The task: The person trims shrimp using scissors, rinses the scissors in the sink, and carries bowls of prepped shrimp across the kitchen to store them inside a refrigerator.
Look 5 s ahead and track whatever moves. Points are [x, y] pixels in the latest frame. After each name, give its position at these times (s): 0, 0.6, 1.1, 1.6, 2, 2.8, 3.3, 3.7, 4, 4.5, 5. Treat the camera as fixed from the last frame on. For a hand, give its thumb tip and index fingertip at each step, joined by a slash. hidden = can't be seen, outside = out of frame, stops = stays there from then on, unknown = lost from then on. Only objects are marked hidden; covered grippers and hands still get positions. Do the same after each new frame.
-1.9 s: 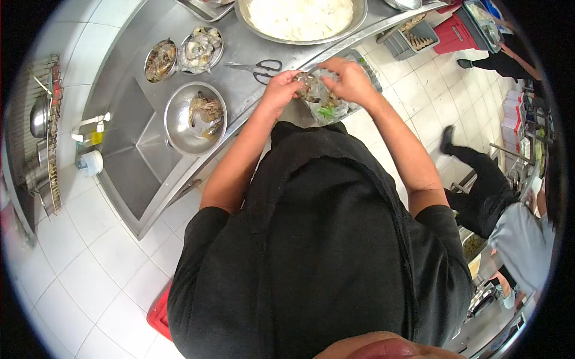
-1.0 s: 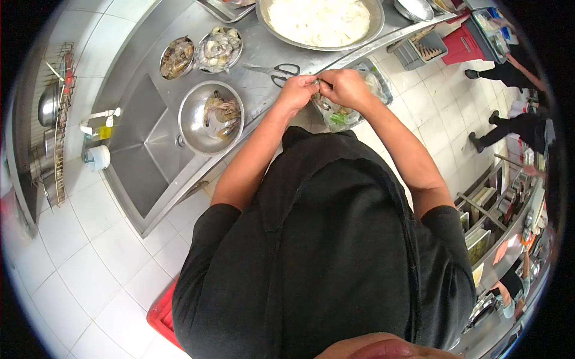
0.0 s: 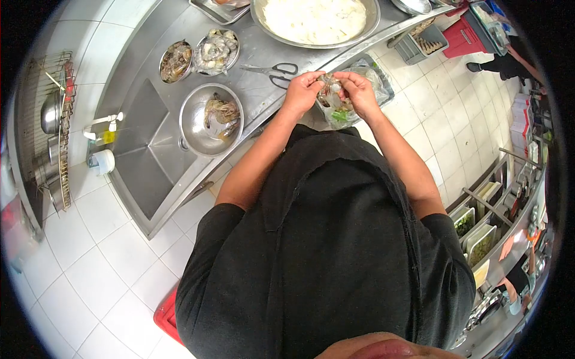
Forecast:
raw shrimp: [328, 83] [332, 84] [331, 84] [329, 82] [325, 85] [328, 89] [323, 90] [321, 91] [324, 93] stops
left hand: [322, 83]/[325, 73] [325, 85]/[324, 73] [328, 87]/[323, 75] [323, 87]/[317, 73] [323, 91]/[322, 74] [322, 95]/[324, 76] [321, 92]/[323, 77] [319, 95]/[322, 78] [320, 98]/[324, 80] [325, 97]/[325, 80] [321, 99]/[319, 83]
right hand: [341, 81]/[334, 76] [338, 75]/[334, 81] [343, 77]/[342, 78] [362, 74]/[363, 68] [335, 87]/[335, 83] [337, 84]/[336, 85] [333, 90]/[333, 84] [331, 91]/[329, 86] [336, 90]/[334, 90] [332, 94]/[330, 93] [345, 90]/[339, 87]

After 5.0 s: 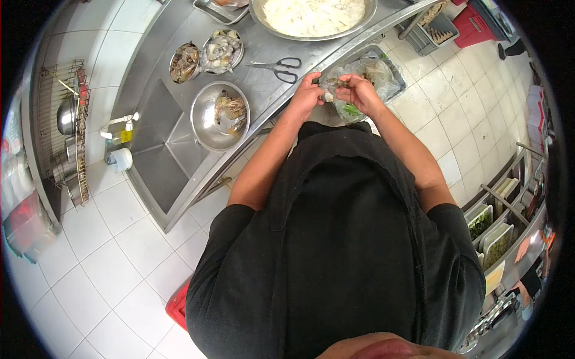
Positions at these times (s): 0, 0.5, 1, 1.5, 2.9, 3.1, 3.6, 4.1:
raw shrimp: [329, 86] [329, 89] [333, 88] [317, 91] hidden hidden hidden hidden
raw shrimp: hidden hidden hidden hidden [210, 124] [219, 118] [193, 118] [277, 91]
left hand: [322, 91]/[320, 75] [328, 92]/[325, 75] [330, 93]/[328, 77] [313, 90]/[311, 74] [192, 141]/[184, 136] [193, 136]/[186, 130] [199, 123]/[193, 116] [275, 95]/[279, 88]
right hand: [346, 80]/[340, 78] [340, 82]/[341, 82] [344, 79]/[346, 79] [364, 75]/[362, 72] [203, 107]/[204, 102] [216, 108]/[218, 102] [201, 114]/[200, 108] [288, 94]/[285, 92]

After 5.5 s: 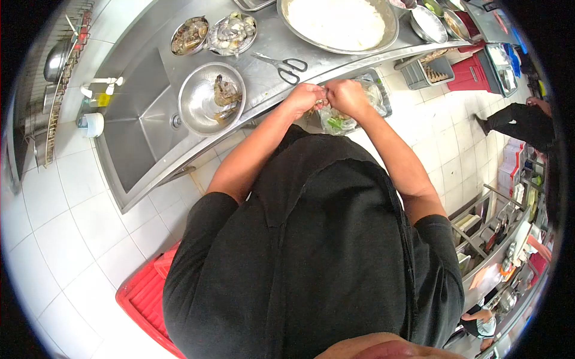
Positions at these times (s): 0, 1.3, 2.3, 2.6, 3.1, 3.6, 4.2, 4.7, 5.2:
raw shrimp: [323, 96] [327, 93] [347, 94] [349, 89] [345, 89] [339, 85] [333, 88] [327, 92] [336, 91]
left hand: [325, 93]/[329, 97] [324, 89]/[329, 89] [338, 90]/[344, 88] [335, 86]/[335, 76] [336, 90]/[333, 79] [329, 86]/[325, 76] [328, 86]/[332, 75] [327, 89]/[331, 76] [331, 95]/[334, 81]
right hand: [331, 92]/[331, 91] [338, 93]/[335, 87] [354, 83]/[348, 86] [359, 83]/[357, 84] [356, 89]/[355, 86] [376, 89]/[374, 84] [343, 91]/[342, 84] [337, 92]/[337, 86] [349, 87]/[346, 87]

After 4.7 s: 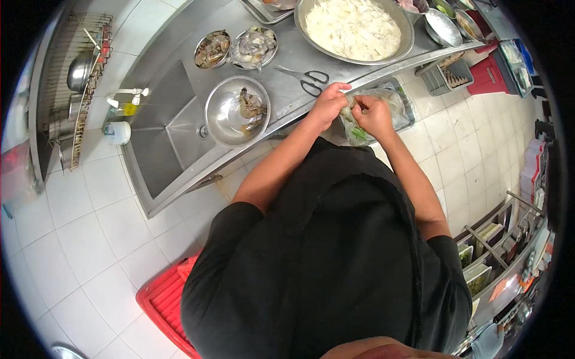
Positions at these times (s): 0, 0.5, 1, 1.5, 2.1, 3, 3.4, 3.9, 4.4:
raw shrimp: [348, 105] [356, 104] [353, 106] [343, 94] [249, 30] hidden hidden hidden hidden
raw shell-on shrimp: [251, 104] [251, 104] [251, 104] [251, 104] [251, 104] [245, 105] [228, 114] [251, 99] [250, 95]
left hand: [347, 102]/[350, 89] [352, 108]/[354, 93] [352, 107]/[354, 94] [339, 103]/[339, 88] [250, 123]/[241, 111] [214, 135]/[207, 125] [218, 124]/[209, 114] [236, 107]/[234, 98] [238, 102]/[236, 93]
right hand: [357, 105]/[357, 99] [369, 98]/[366, 98] [397, 94]/[395, 93] [352, 94]/[351, 90] [255, 23]/[255, 21] [243, 117]/[241, 112] [224, 116]/[220, 113] [289, 75]/[287, 75] [315, 85]/[310, 78]

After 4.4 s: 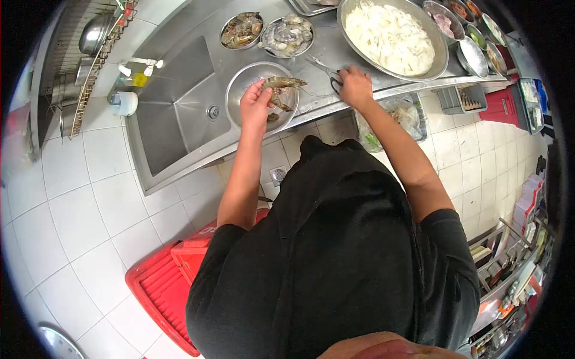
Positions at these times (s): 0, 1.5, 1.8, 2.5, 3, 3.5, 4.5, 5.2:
black-handled scissors: [334, 75] [423, 134] [427, 143] [438, 160] [432, 142] [433, 149] [454, 156] [438, 145]
raw shell-on shrimp: [280, 83] [385, 105] [394, 115] [393, 120] [395, 117] [391, 118] [397, 105] [397, 108]
left hand: [270, 89]/[268, 79] [390, 103]/[393, 101] [398, 113]/[401, 111] [398, 121]/[398, 117] [401, 119]/[402, 112] [396, 120]/[398, 114] [404, 109]/[404, 102] [405, 111]/[406, 104]
right hand: [347, 86]/[343, 78] [420, 148]/[427, 136] [425, 154]/[428, 149] [438, 162]/[432, 171] [433, 143]/[425, 156] [429, 150]/[426, 160] [449, 165]/[455, 157] [437, 155]/[440, 151]

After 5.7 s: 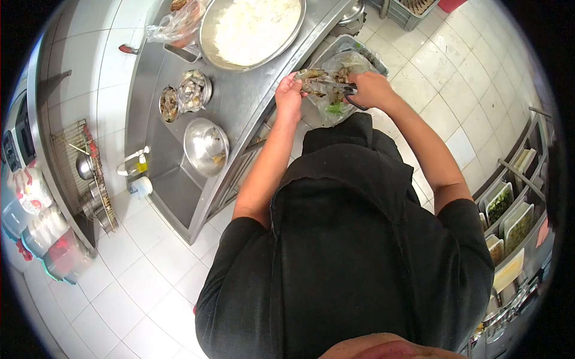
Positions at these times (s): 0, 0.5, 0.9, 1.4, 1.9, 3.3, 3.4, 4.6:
black-handled scissors: [341, 86] [361, 90] [358, 103] [336, 115] [326, 135] [241, 100] [233, 98] [233, 98]
steel colander bowl: [207, 148] [207, 148] [207, 148] [207, 148] [207, 148] [233, 143] [269, 130] [340, 91]
raw shell-on shrimp: [308, 75] [297, 81] [258, 96] [180, 118] [155, 110] hidden hidden hidden
left hand: [300, 80]/[299, 73] [288, 87]/[286, 80] [251, 106]/[250, 100] [171, 126]/[168, 122] [148, 118]/[145, 115] [203, 157]/[204, 148] [220, 143]/[223, 133] [240, 164]/[244, 159]
right hand: [352, 99]/[355, 86] [363, 99]/[372, 94] [347, 107]/[355, 106] [323, 121]/[331, 118] [316, 143]/[328, 139] [263, 164]/[258, 150] [302, 158]/[302, 143] [360, 91]/[360, 103]

